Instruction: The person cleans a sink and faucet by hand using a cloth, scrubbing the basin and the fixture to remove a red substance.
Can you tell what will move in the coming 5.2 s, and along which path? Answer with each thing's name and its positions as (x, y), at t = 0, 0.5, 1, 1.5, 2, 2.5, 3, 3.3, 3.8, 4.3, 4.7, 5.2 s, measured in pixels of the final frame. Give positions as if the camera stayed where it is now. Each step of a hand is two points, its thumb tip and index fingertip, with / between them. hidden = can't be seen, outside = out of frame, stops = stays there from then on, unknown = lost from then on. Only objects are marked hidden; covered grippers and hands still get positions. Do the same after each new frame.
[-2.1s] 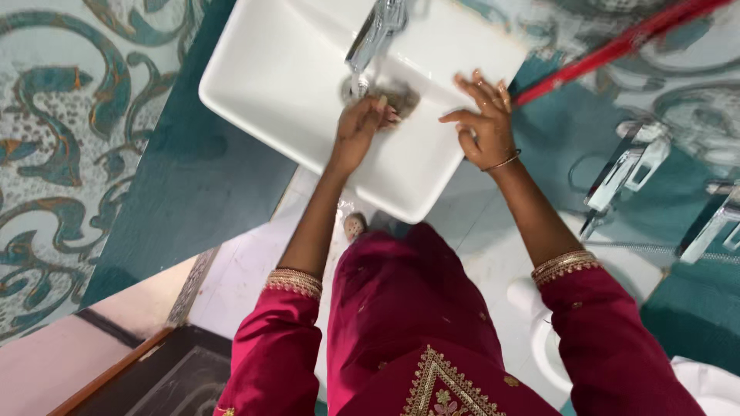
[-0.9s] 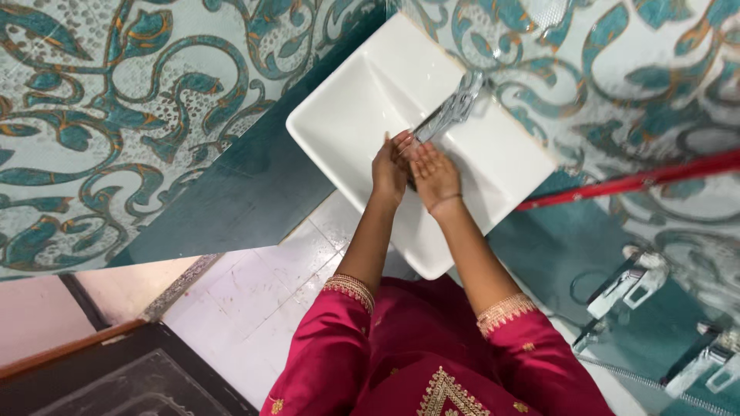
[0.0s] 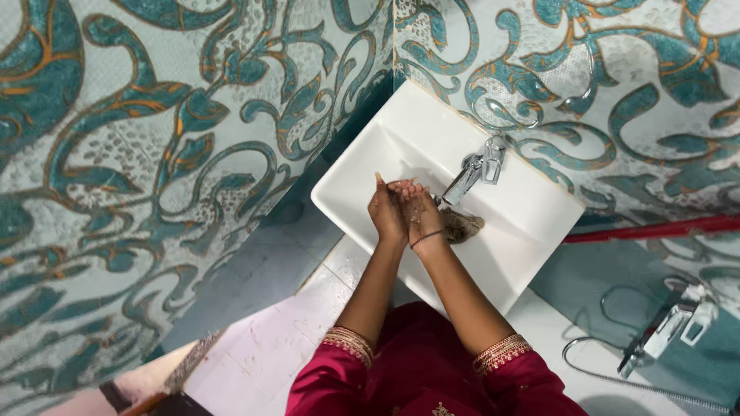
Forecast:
brown cleaning cloth: (461, 225) (461, 225) (461, 225) (461, 225) (461, 225) (461, 225) (461, 225) (461, 225) (434, 238) (401, 194) (394, 179) (493, 210)
left hand: (376, 178)/(401, 183) (427, 116)/(436, 112) (402, 190)/(427, 193) (399, 180)/(423, 189) (357, 172)/(376, 163) (395, 185)/(420, 191) (321, 213)/(328, 200) (326, 247)/(325, 232) (374, 237)/(344, 237) (362, 242)/(330, 238) stops
right hand: (425, 186)/(416, 185) (531, 140)/(522, 143) (453, 203)/(445, 199) (446, 196)/(439, 196) (410, 169)/(398, 163) (450, 198)/(442, 194) (365, 185)/(354, 188) (438, 176)/(426, 176) (413, 222)/(413, 204) (389, 195)/(385, 171) (395, 185)/(377, 171) (490, 208)/(482, 191)

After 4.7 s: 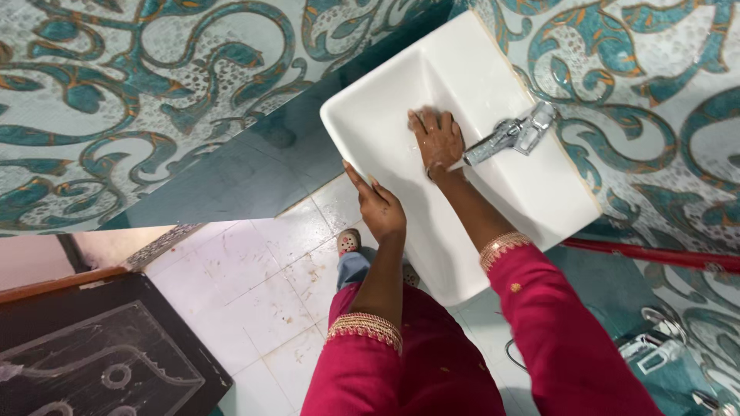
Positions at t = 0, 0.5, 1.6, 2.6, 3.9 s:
brown cleaning cloth: (432, 125) (544, 196) (554, 232) (528, 178) (472, 182)
right hand: (427, 136)/(414, 114) (531, 191)/(530, 168) (535, 233)/(539, 217) (495, 166)/(496, 161) (462, 191)/(456, 176)

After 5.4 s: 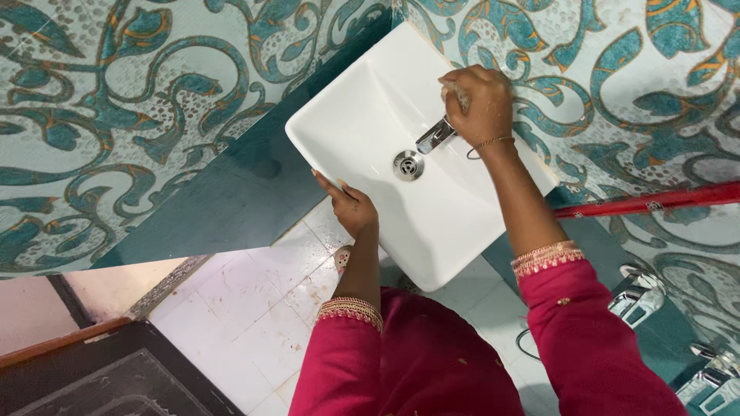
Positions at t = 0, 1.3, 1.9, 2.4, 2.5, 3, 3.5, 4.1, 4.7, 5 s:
brown cleaning cloth: (460, 95) (462, 119) (430, 148) (428, 146) (424, 143) (433, 134) (425, 152) (393, 226) (424, 241) (465, 186)
left hand: (345, 186)/(310, 174) (348, 200)/(311, 187) (429, 183)/(421, 144) (452, 194)/(415, 130) (448, 198)/(411, 135) (450, 203)/(423, 134) (431, 198)/(408, 147) (392, 207)/(398, 203) (424, 184)/(438, 158) (360, 175)/(361, 161)
right hand: (452, 94)/(445, 86) (479, 119)/(493, 109) (422, 169)/(434, 146) (416, 161)/(428, 137) (412, 168)/(421, 143) (412, 167)/(435, 141) (401, 169)/(435, 146) (405, 219)/(407, 216) (445, 219)/(434, 200) (476, 186)/(469, 168)

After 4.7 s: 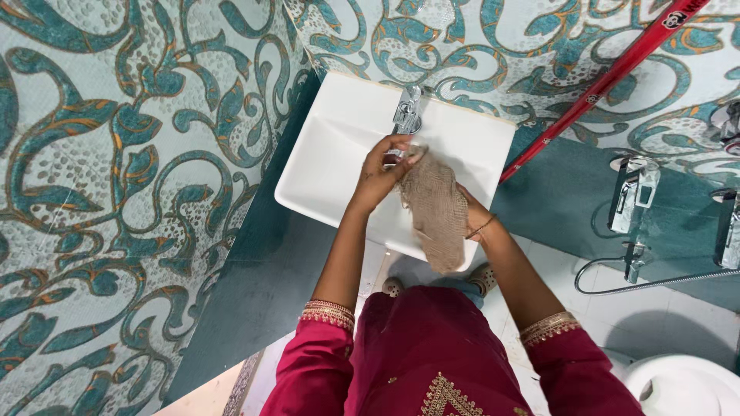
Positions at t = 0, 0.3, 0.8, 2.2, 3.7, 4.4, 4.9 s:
brown cleaning cloth: (435, 210) (443, 152) (410, 107) (419, 106) (384, 140) (462, 132) (434, 127)
left hand: (409, 164)/(409, 139) (356, 187)/(351, 176) (354, 187)/(351, 194) (351, 191)/(352, 198) (349, 197)/(348, 204) (370, 199)/(353, 189) (366, 197)/(353, 195)
right hand: (441, 184)/(425, 175) (452, 146)/(439, 136) (422, 81)/(413, 78) (432, 86)/(415, 88) (382, 164)/(378, 157) (471, 125)/(483, 106) (430, 121)/(426, 101)

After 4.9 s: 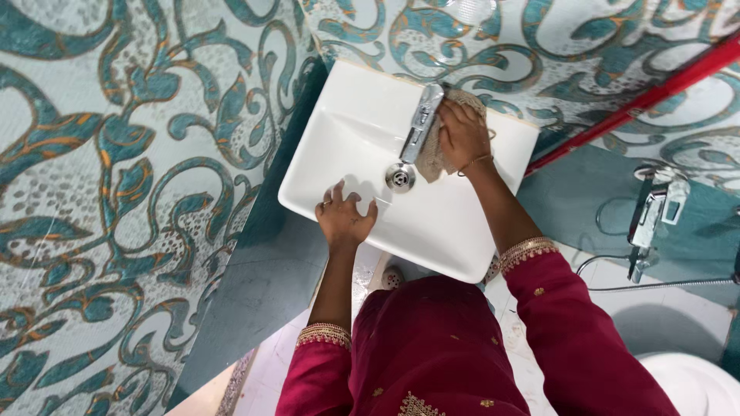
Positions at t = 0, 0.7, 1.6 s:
brown cleaning cloth: (449, 133) (467, 150) (341, 89)
right hand: (445, 127)/(441, 105) (452, 175)/(439, 145) (323, 93)/(326, 63)

